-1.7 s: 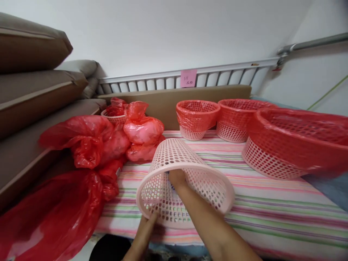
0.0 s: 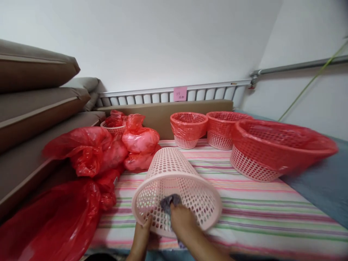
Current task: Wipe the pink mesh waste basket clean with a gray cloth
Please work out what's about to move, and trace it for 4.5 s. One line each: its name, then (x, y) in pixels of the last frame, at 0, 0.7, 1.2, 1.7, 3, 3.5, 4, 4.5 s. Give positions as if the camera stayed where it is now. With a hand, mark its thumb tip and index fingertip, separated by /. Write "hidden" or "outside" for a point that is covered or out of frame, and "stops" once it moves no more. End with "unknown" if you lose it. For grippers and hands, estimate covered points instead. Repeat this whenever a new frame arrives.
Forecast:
pink mesh waste basket: (175, 190) (176, 186) (180, 179) (183, 181) (182, 182) (176, 180) (185, 183) (178, 181)
gray cloth: (170, 204) (172, 189) (174, 187) (176, 190) (172, 186) (168, 198) (174, 189) (174, 185)
left hand: (153, 213)/(152, 209) (147, 197)/(149, 194) (155, 189)/(156, 185) (161, 197)/(164, 201) (160, 198)/(162, 200) (154, 196)/(157, 195) (161, 200)/(162, 196) (153, 194)/(156, 194)
right hand: (178, 212)/(173, 207) (169, 172)/(169, 167) (175, 192)/(175, 190) (172, 174)/(173, 172) (168, 170)/(169, 167) (170, 201)/(171, 200) (170, 173)/(171, 172) (170, 172)/(172, 171)

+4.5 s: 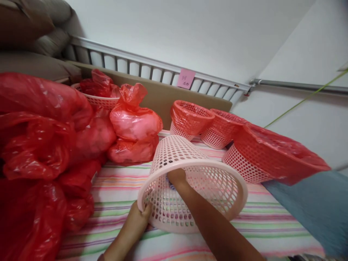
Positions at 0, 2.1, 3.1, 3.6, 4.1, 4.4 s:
gray cloth: (171, 183) (168, 184) (169, 205) (168, 208) (167, 212) (171, 195)
left hand: (154, 201)/(154, 198) (159, 204)/(156, 197) (162, 206)/(161, 207) (154, 200)/(153, 197) (158, 205)/(156, 200) (161, 209)/(156, 199)
right hand: (169, 168)/(169, 166) (167, 167)/(167, 165) (174, 213)/(172, 207) unknown

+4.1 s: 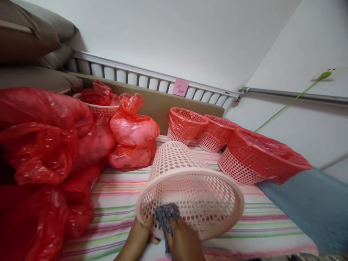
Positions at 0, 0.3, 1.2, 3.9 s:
pink mesh waste basket: (186, 191) (188, 190) (186, 192) (199, 202)
gray cloth: (166, 216) (169, 199) (165, 217) hidden
right hand: (171, 230)/(168, 221) (169, 186)/(167, 184) (169, 228)/(167, 220) unknown

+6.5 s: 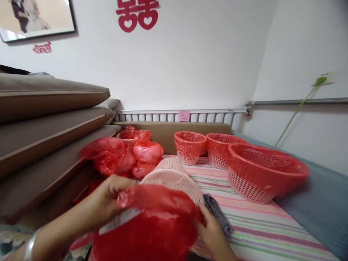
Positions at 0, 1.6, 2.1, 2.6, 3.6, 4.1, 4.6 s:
red plastic bag with white label: (147, 223) (161, 221) (167, 216) (161, 227) outside (137, 260) outside
left hand: (142, 198)/(136, 206) (155, 237)/(164, 229) unknown
right hand: (186, 216)/(183, 203) (174, 192)/(168, 185) (207, 198)/(199, 185) unknown

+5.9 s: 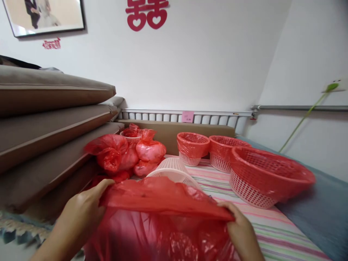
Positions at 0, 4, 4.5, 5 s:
red plastic bag with white label: (163, 221) (175, 175) (173, 173) (172, 177)
left hand: (106, 203)/(116, 189) (151, 153)/(148, 153) (152, 153)/(152, 159) (150, 161)/(149, 166)
right hand: (225, 225)/(216, 209) (184, 150)/(186, 155) unknown

